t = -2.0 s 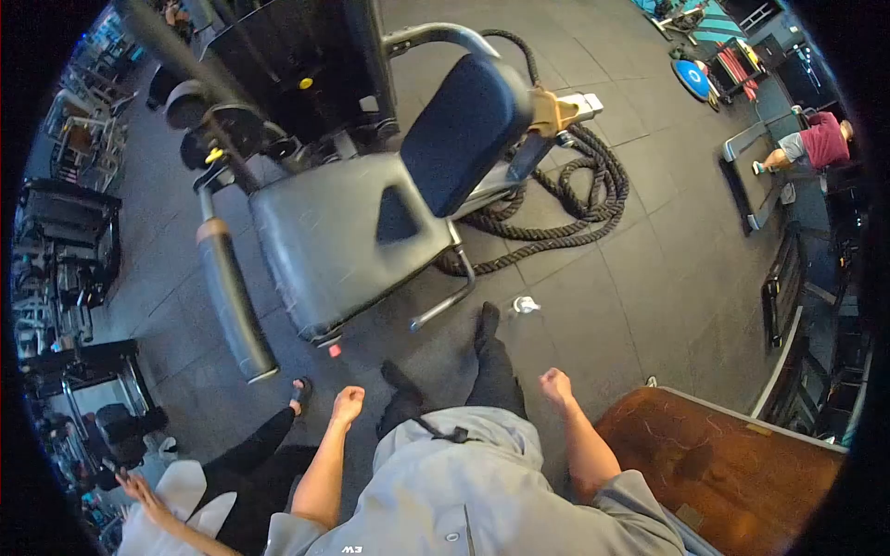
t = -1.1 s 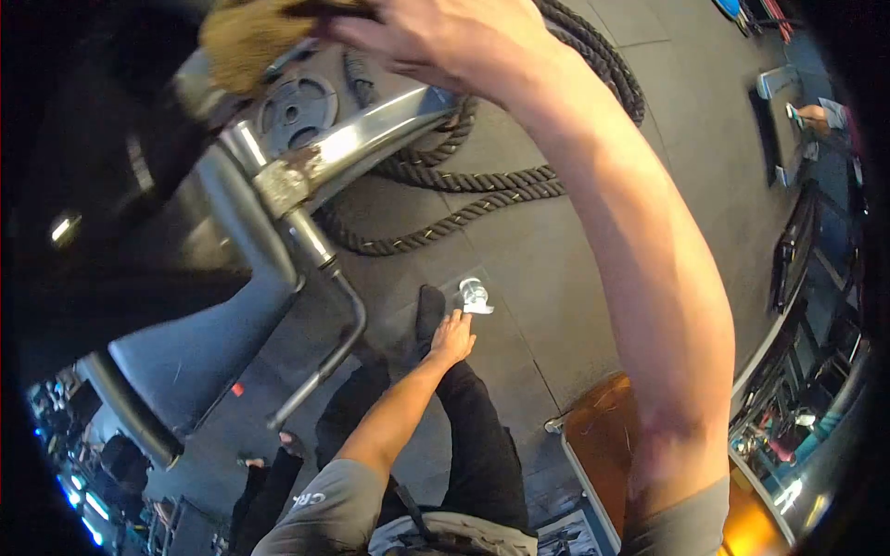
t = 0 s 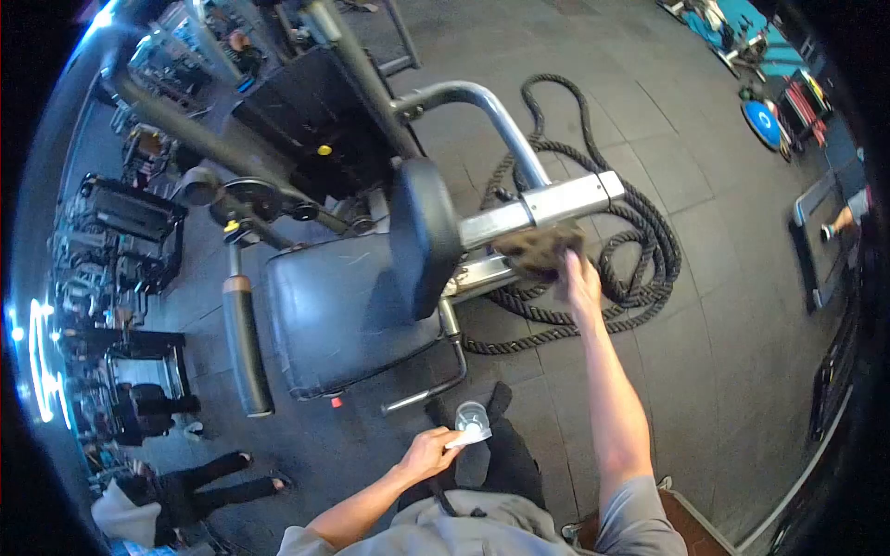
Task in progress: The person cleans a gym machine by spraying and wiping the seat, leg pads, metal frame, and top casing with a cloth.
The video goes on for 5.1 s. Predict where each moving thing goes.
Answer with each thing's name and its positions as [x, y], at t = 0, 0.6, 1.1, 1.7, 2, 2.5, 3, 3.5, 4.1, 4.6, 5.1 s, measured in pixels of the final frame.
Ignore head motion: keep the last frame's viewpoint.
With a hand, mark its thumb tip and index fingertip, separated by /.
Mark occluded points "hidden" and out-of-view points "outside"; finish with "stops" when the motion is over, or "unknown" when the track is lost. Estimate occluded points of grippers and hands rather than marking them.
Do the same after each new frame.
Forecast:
brown cleaning cloth: [537, 252] [400, 493] [436, 464] [556, 391] [562, 376] [556, 391] [451, 384] [528, 368] [381, 229] [399, 250] [395, 198]
clear spray bottle with white trigger: [471, 423] [341, 511] [522, 438] [632, 347] [628, 333] [619, 357] [386, 397] [382, 305] [366, 300] [311, 373] [303, 359]
left hand: [461, 446]/[464, 434] [314, 517]/[326, 500] [369, 520]/[376, 507] [466, 484]/[471, 465] [486, 467]/[490, 446] [425, 428]/[423, 410] [376, 379]/[378, 350] [395, 279]/[394, 275] [370, 292]/[369, 289] [317, 364]/[317, 361] [305, 346]/[314, 348]
right hand: [567, 256]/[564, 253] [422, 446]/[409, 441] [502, 440]/[478, 428] [629, 352]/[597, 349] [625, 334]/[595, 335] [623, 352]/[597, 348] [470, 379]/[464, 373] [559, 358]/[563, 346] [419, 277]/[405, 219] [425, 283]/[408, 248] [415, 224]/[424, 169]

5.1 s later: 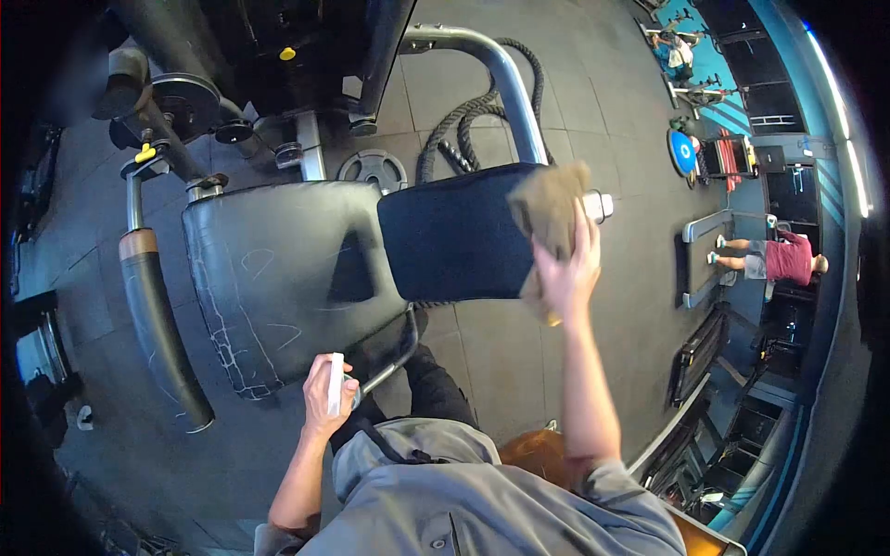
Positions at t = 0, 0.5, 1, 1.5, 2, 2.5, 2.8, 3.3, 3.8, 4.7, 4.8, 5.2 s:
brown cleaning cloth: [549, 222] [524, 202] [402, 211] [405, 206] [443, 282] [567, 249] [551, 279] [532, 231] [509, 307] [631, 265] [632, 264] [618, 206]
clear spray bottle with white trigger: [338, 389] [365, 357] [362, 361] [313, 428] [308, 432] [340, 442] [379, 447] [438, 470] [467, 454] [542, 296] [571, 288] [592, 293]
left hand: [358, 379]/[347, 370] [384, 356]/[375, 348] [374, 358]/[363, 352] [325, 416]/[319, 415] [319, 420]/[310, 416] [347, 421]/[329, 414] [380, 428]/[362, 426] [438, 457]/[417, 449] [478, 440]/[455, 430] [542, 269]/[532, 260] [576, 262]/[568, 254] [600, 282]/[594, 267]
right hand: [537, 245]/[579, 200] [501, 179]/[527, 160] [376, 219]/[375, 197] [370, 207]/[383, 194] [444, 310]/[423, 286] [571, 253]/[584, 234] [538, 280]/[557, 262] [553, 173]/[528, 163] [545, 277]/[522, 266] [657, 259]/[639, 257] [657, 259]/[640, 257] [605, 224]/[612, 199]

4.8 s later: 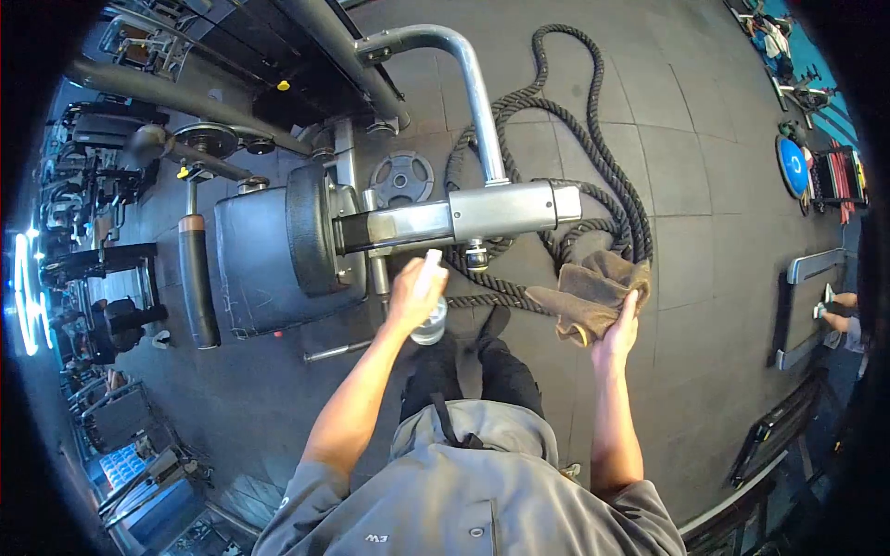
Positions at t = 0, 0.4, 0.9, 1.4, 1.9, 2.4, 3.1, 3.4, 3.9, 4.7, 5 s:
brown cleaning cloth: [592, 295] [567, 201] [506, 193] [413, 206] [464, 213] [556, 201] [559, 198] [487, 257] [459, 264] [482, 286] [574, 198]
clear spray bottle with white trigger: [430, 306] [474, 320] [406, 378] [351, 398] [337, 402] [336, 409] [370, 427] [373, 441] [382, 443] [377, 448] [365, 456]
left hand: [443, 274]/[441, 263] [496, 309]/[492, 286] [415, 363]/[412, 361] [356, 384]/[356, 386] [340, 386]/[339, 387] [338, 392]/[338, 393] [367, 408]/[367, 409] [371, 423]/[369, 424] [384, 427]/[382, 428] [374, 429]/[373, 429] [363, 439]/[364, 440]
right hand: [635, 293]/[620, 286] [545, 229]/[552, 191] [487, 227]/[483, 190] [349, 216]/[367, 215] [479, 237]/[465, 214] [518, 186]/[534, 176] [522, 209]/[537, 192] [489, 277]/[495, 264] [496, 242]/[481, 244] [498, 250]/[501, 266] [543, 202]/[562, 196]

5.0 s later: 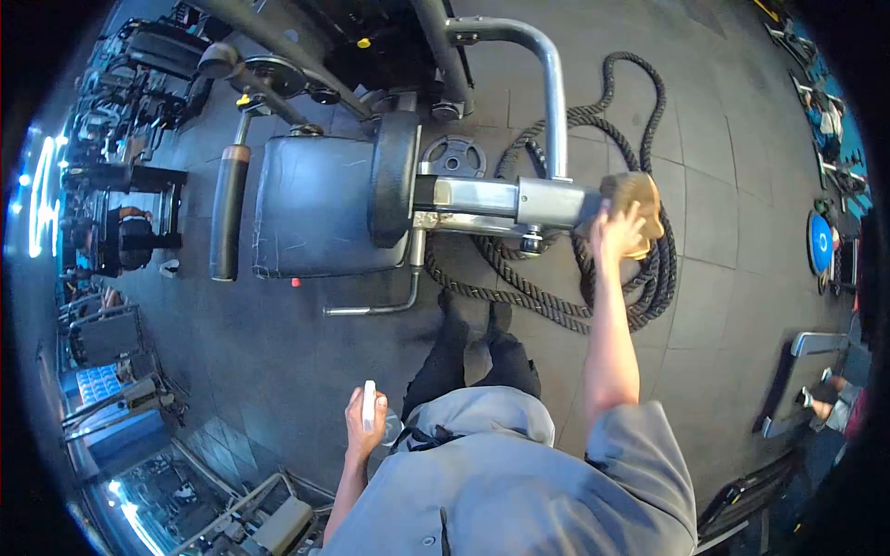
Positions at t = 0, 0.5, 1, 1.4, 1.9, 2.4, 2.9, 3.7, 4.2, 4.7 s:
brown cleaning cloth: [630, 211] [468, 190] [407, 248] [357, 144] [370, 134] [376, 134] [372, 135] [362, 193] [379, 188] [314, 169]
clear spray bottle with white trigger: [378, 416] [339, 418] [257, 401] [253, 346] [318, 229] [338, 246] [293, 242] [251, 228] [262, 196] [267, 196]
left hand: [381, 397]/[380, 399] [343, 402]/[344, 403] [252, 384]/[258, 386] [256, 333]/[259, 333] [330, 206]/[328, 210] [358, 222]/[353, 229] [307, 223]/[303, 229] [256, 223]/[257, 223] [256, 203]/[258, 195] [256, 204]/[259, 196]
right hand: [602, 207]/[619, 207] [511, 176]/[503, 175] [402, 258]/[426, 237] [365, 174]/[354, 141] [376, 167]/[363, 123] [378, 170]/[370, 125] [375, 164]/[365, 125] [334, 216]/[368, 210] [363, 195]/[381, 181] [297, 181]/[299, 167]

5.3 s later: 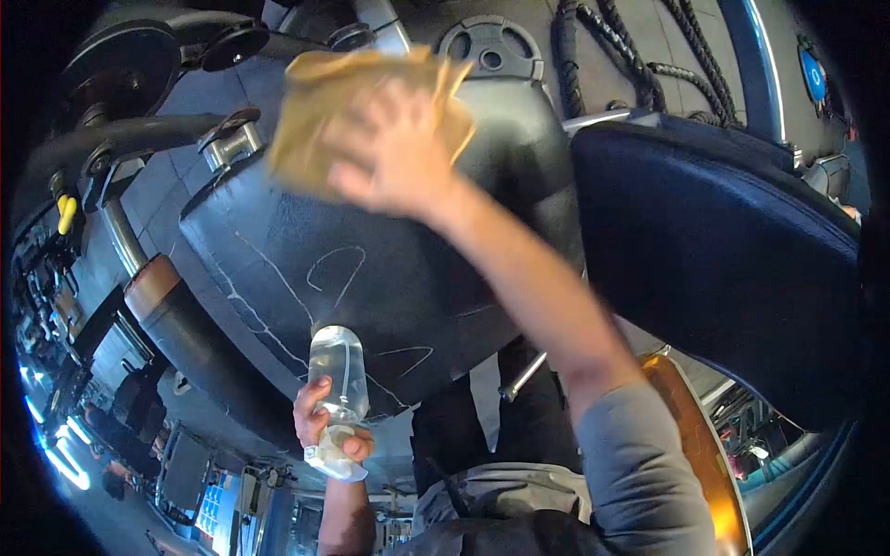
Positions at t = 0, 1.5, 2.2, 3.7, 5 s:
brown cleaning cloth: [369, 122] [483, 130] [548, 227] [539, 300] [197, 208]
clear spray bottle with white trigger: [338, 392] [346, 404] [346, 411] [342, 482] [313, 473]
left hand: [351, 443]/[321, 405] [350, 444]/[318, 405] [329, 427]/[308, 389] [332, 480]/[328, 469] [321, 493]/[306, 469]
right hand: [338, 177]/[333, 131] [440, 132]/[459, 113] [554, 228]/[568, 206] [505, 324]/[529, 298] [179, 246]/[178, 214]

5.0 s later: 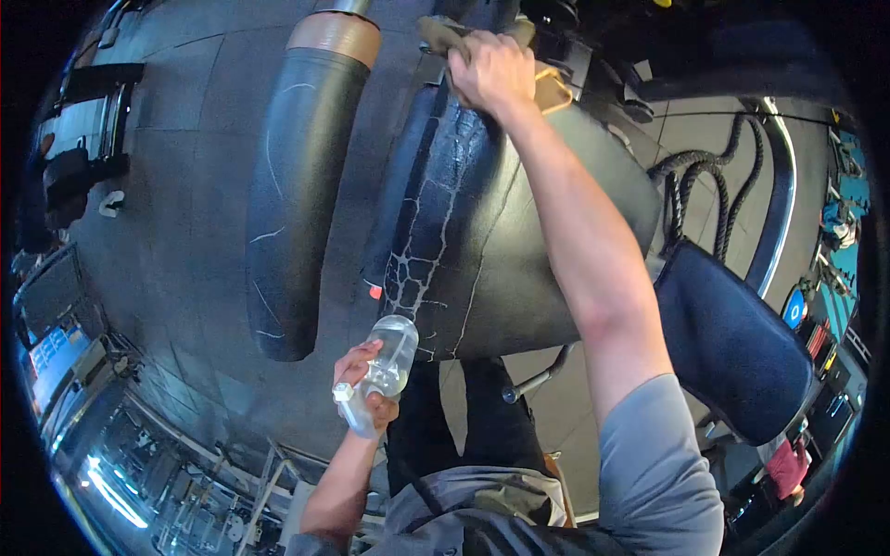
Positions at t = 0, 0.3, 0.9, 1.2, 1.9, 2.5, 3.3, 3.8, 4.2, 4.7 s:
brown cleaning cloth: [501, 63] [433, 168] [420, 304] [537, 325] [544, 340] [625, 264] [539, 269] [577, 226] [578, 316] [524, 92]
clear spray bottle with white trigger: [380, 370] [375, 370] [345, 427] [317, 448] [370, 438] [421, 434] [412, 451] [411, 450] [398, 442] [371, 459]
left hand: [380, 401]/[363, 362] [377, 395]/[360, 361] [326, 446]/[335, 405] [311, 454]/[311, 433] [363, 433]/[359, 414] [417, 427]/[408, 417] [402, 444]/[398, 432] [400, 444]/[396, 432] [390, 433]/[388, 424] [363, 454]/[363, 443]
right hand: [448, 57]/[460, 41] [423, 224]/[401, 204] [384, 344]/[383, 315] [504, 318]/[538, 304] [530, 324]/[556, 343] [640, 250]/[641, 245] [495, 293]/[521, 252] [527, 234]/[561, 201] [546, 306]/[577, 299] [427, 107]/[447, 77]

